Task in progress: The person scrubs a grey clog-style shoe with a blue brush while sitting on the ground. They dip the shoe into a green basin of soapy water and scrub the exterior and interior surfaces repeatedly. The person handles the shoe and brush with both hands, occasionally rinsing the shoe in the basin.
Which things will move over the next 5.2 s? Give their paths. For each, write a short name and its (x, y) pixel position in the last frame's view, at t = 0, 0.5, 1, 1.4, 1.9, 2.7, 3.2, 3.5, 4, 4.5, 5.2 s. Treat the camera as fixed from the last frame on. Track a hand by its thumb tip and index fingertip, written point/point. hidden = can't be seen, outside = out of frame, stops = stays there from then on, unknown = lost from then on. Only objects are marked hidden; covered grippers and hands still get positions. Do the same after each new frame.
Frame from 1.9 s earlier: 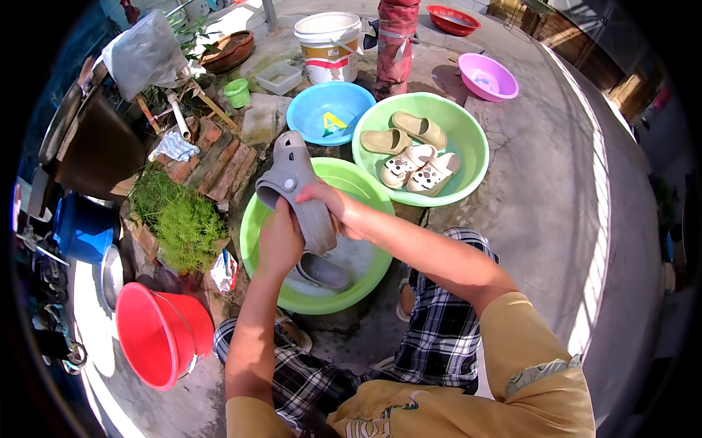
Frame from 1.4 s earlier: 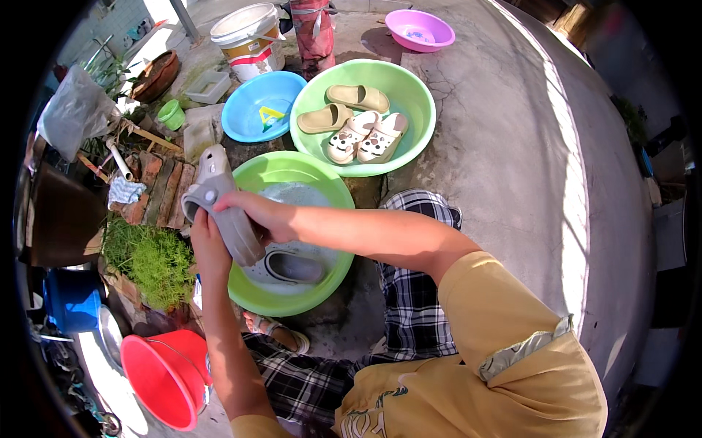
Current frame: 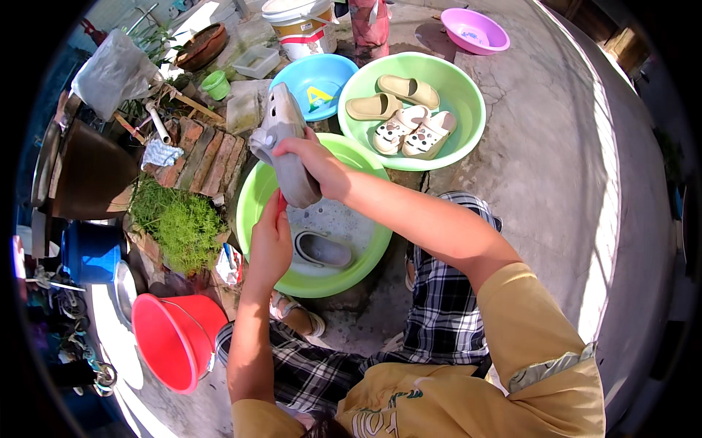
grey clog shoe: (284, 145) (294, 174) (276, 184) (295, 143) (278, 153) (278, 163) (285, 199) (295, 193) (289, 188) (283, 195) (266, 180)
blue scrub brush with red grip: (282, 201) (288, 193) (296, 184) (302, 176) (277, 176) (243, 177) (258, 180) (270, 189) (272, 185) (203, 180) (173, 210)
left hand: (281, 213)/(283, 191) (292, 215)/(292, 205) (279, 187)/(280, 170) (299, 212)/(299, 186) (293, 202)/(288, 188) (246, 193)/(235, 170) (256, 197)/(249, 171) (265, 201)/(257, 174) (268, 201)/(252, 176) (219, 189)/(208, 172) (200, 197)/(195, 201)
right hand: (276, 150)/(292, 135) (289, 182)/(294, 169) (274, 188)/(272, 195) (310, 116)/(287, 131) (296, 181)/(286, 150) (299, 196)/(287, 141) (309, 211)/(291, 198) (319, 213)/(301, 180) (315, 210)/(288, 166) (324, 197)/(304, 188) (345, 157)/(310, 156)

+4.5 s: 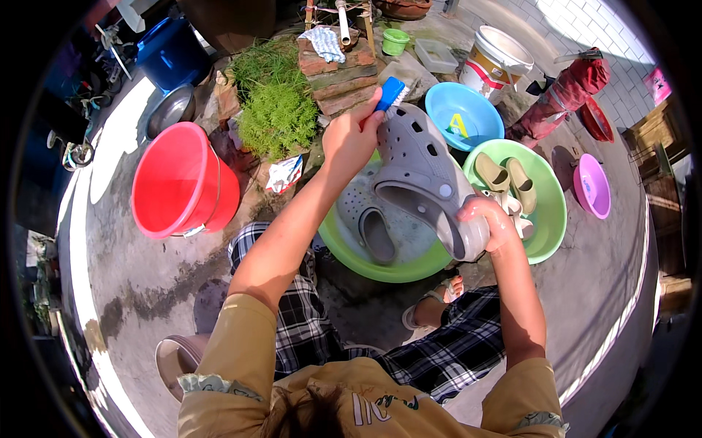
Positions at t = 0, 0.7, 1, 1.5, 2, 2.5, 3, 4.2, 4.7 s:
grey clog shoe: (429, 178) (433, 157) (422, 130) (460, 138) (477, 157) (480, 155) (474, 148) (490, 168) (490, 176)
blue scrub brush with red grip: (382, 104) (345, 97) (331, 96) (449, 159) (408, 110) (450, 135) (410, 104) (437, 161) (442, 160)
left hand: (388, 123)/(389, 103) (382, 115)/(368, 112) (378, 108)/(365, 105) (430, 168)/(441, 137) (406, 128)/(399, 100) (444, 154)/(443, 122) (404, 113)/(405, 95) (432, 179)/(442, 148) (435, 183)/(445, 151)
right hand: (463, 211)/(442, 188) (491, 198)/(462, 172) (486, 152)/(467, 158) (485, 132)/(458, 122) (444, 166)/(446, 148) (440, 165)/(443, 150) (504, 148)/(490, 132) (479, 138)/(480, 138) (469, 148)/(468, 146)

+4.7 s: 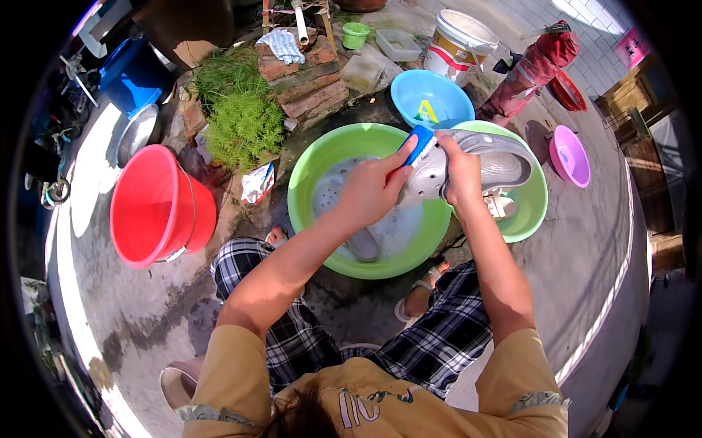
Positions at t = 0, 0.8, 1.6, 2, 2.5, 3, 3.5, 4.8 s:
grey clog shoe: (463, 162) (463, 170) (475, 160) (458, 169) (441, 169) (432, 135) (451, 159) (448, 143)
blue scrub brush with red grip: (411, 152) (410, 155) (405, 162) (403, 159) (384, 123) (361, 110) (375, 111) (380, 104)
left hand: (408, 176)/(414, 142) (408, 173)/(416, 141) (399, 182)/(408, 149) (397, 180)/(406, 146) (382, 139)/(379, 108) (394, 136)/(351, 97) (379, 130)/(372, 98) (394, 131)/(382, 92)
right hand: (439, 136)/(437, 134) (437, 146)/(443, 141) (458, 132)/(456, 131) (441, 141)/(439, 139) (450, 128)/(439, 130) (468, 123)/(449, 113) (429, 144)/(432, 125) (441, 133)/(438, 121)

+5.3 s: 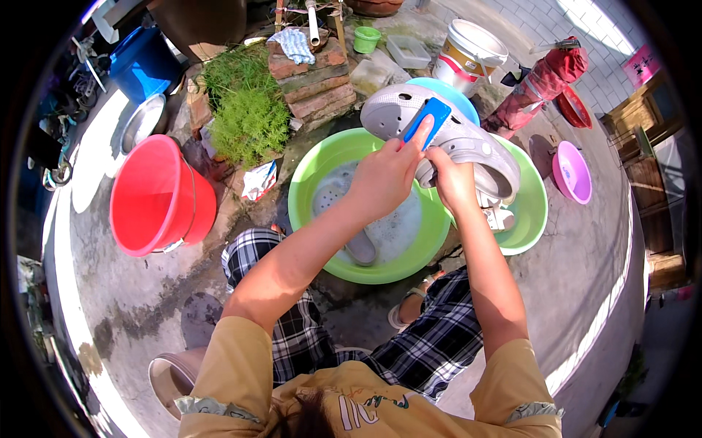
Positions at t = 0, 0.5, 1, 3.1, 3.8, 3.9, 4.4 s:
grey clog shoe: (444, 140) (454, 140) (428, 145) (422, 165) (418, 168) (429, 159) (436, 170)
blue scrub brush with red grip: (422, 129) (383, 110) (345, 95) (404, 152) (384, 122) (406, 156) (420, 171)
left hand: (416, 158)/(427, 122) (391, 130)/(375, 92) (352, 109)/(336, 81) (393, 156)/(382, 125) (393, 150)/(380, 114) (408, 176)/(400, 139) (414, 180)/(411, 149)
right hand: (424, 151)/(427, 130) (452, 126)/(440, 113) (408, 149)/(398, 137) (421, 162)/(416, 139) (439, 138)/(427, 129) (440, 139)/(432, 132) (441, 142)/(436, 142)

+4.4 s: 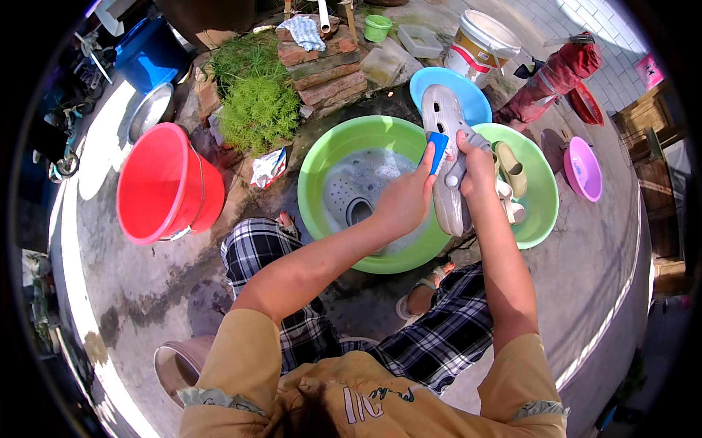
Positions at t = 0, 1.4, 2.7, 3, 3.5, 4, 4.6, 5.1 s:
grey clog shoe: (450, 160) (436, 159) (438, 163) (447, 151) (413, 202) (461, 147) (458, 147) (431, 166)
blue scrub brush with red grip: (433, 160) (427, 156) (400, 99) (400, 117) (405, 165) (400, 134) (383, 119) (410, 141)
left hand: (427, 168)/(425, 137) (417, 155)/(412, 122) (404, 123)/(392, 85) (397, 130)/(393, 101) (394, 159)/(405, 145) (389, 145)/(393, 117) (387, 137)/(384, 116) (405, 152)/(402, 124)
right hand: (455, 131)/(449, 131) (439, 136)/(434, 144) (451, 128)/(443, 134) (452, 137)/(453, 139) (407, 224)/(410, 187) (471, 152)/(474, 146) (469, 134)/(463, 136) (431, 145)/(432, 146)

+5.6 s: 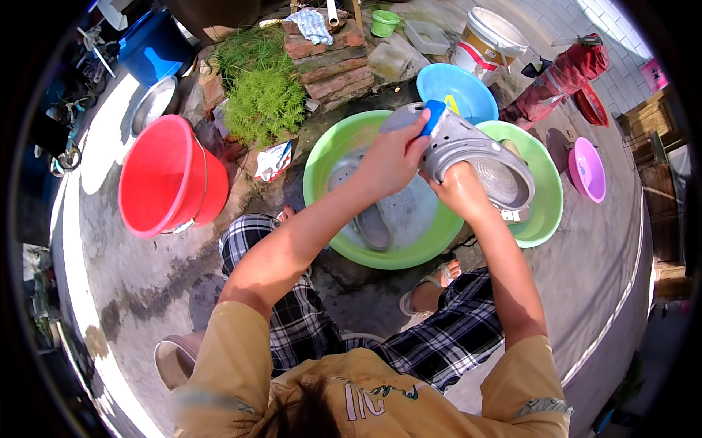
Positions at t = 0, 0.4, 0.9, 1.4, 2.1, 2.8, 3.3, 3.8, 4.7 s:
grey clog shoe: (457, 153) (458, 154) (440, 165) (456, 157) (452, 156) (446, 153) (433, 164) (429, 150) (435, 142)
blue scrub brush with red grip: (428, 125) (428, 132) (449, 137) (447, 181) (445, 181) (442, 182) (438, 147) (431, 145) (457, 153)
left hand: (427, 149)/(432, 120) (417, 140)/(417, 112) (441, 166)/(443, 129) (444, 189)/(445, 155) (440, 191)/(441, 157) (439, 193)/(437, 161) (433, 168)/(427, 131) (430, 173)/(428, 137) (444, 168)/(444, 129)
right hand: (427, 180)/(428, 159) (426, 173)/(425, 157) (484, 121)/(439, 116) (499, 121)/(450, 113) (495, 119)/(445, 113) (493, 119)/(442, 117) (483, 119)/(431, 120) (485, 109)/(430, 105) (484, 113)/(443, 108)

